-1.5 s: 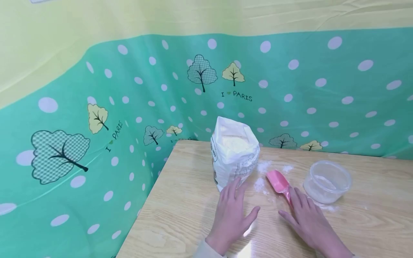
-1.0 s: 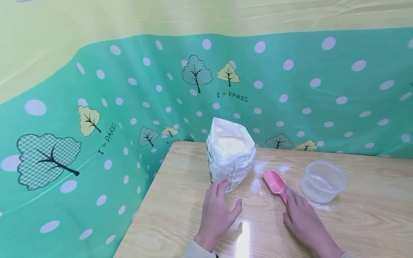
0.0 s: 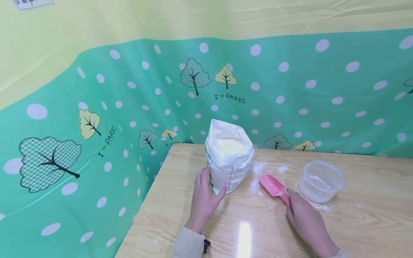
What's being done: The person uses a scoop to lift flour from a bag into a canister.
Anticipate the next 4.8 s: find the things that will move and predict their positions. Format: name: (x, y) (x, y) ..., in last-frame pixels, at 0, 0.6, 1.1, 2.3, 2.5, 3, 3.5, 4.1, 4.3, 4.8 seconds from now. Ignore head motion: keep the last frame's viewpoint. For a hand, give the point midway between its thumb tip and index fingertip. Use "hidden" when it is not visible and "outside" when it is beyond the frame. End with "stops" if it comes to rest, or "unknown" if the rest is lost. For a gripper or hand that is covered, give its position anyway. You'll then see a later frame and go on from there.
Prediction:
pink plastic scoop: (274, 187) (274, 188) (273, 188) (275, 175) (274, 172) (277, 164) (275, 158) (273, 151) (270, 149) (262, 146)
right hand: (288, 201) (283, 201) (280, 199) (284, 185) (285, 181) (288, 173) (287, 167) (285, 160) (282, 159) (273, 153)

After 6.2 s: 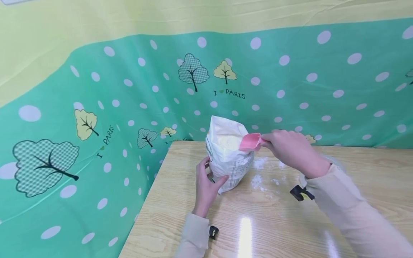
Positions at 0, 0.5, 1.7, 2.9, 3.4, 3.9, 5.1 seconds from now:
pink plastic scoop: (252, 142) (249, 142) (244, 143) (242, 143) (240, 143) (238, 144) (230, 142)
right hand: (262, 147) (259, 149) (249, 146) (246, 147) (244, 147) (237, 148) (233, 146)

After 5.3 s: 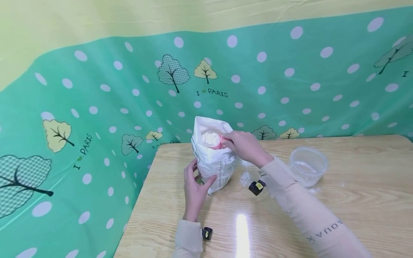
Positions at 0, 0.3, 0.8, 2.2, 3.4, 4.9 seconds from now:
pink plastic scoop: (214, 141) (215, 141) (216, 139) (226, 135) (246, 135) (272, 136)
right hand: (220, 145) (220, 141) (224, 140) (235, 137) (258, 138) (289, 141)

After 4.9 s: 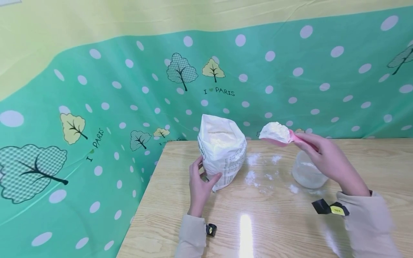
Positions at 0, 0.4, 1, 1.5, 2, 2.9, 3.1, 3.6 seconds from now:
pink plastic scoop: (279, 135) (285, 138) (297, 142) (306, 146) (318, 152) (330, 159) (331, 160) (335, 162)
right hand: (295, 140) (301, 143) (313, 147) (326, 152) (341, 158) (352, 165) (354, 167) (356, 167)

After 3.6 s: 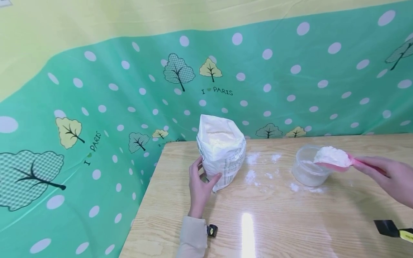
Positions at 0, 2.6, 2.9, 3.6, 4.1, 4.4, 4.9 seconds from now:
pink plastic scoop: (336, 159) (332, 158) (331, 159) (330, 156) (330, 156) (330, 153) (319, 142)
right hand: (356, 164) (348, 160) (348, 160) (345, 158) (347, 158) (345, 153) (333, 143)

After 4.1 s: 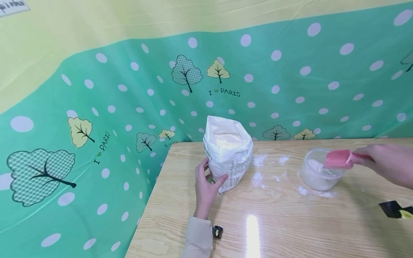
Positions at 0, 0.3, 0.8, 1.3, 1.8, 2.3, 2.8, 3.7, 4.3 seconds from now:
pink plastic scoop: (340, 159) (341, 156) (329, 145) (310, 139) (291, 134) (272, 132) (257, 132) (242, 136) (242, 137)
right hand: (359, 162) (357, 157) (344, 146) (324, 142) (303, 138) (283, 135) (267, 136) (249, 136) (253, 137)

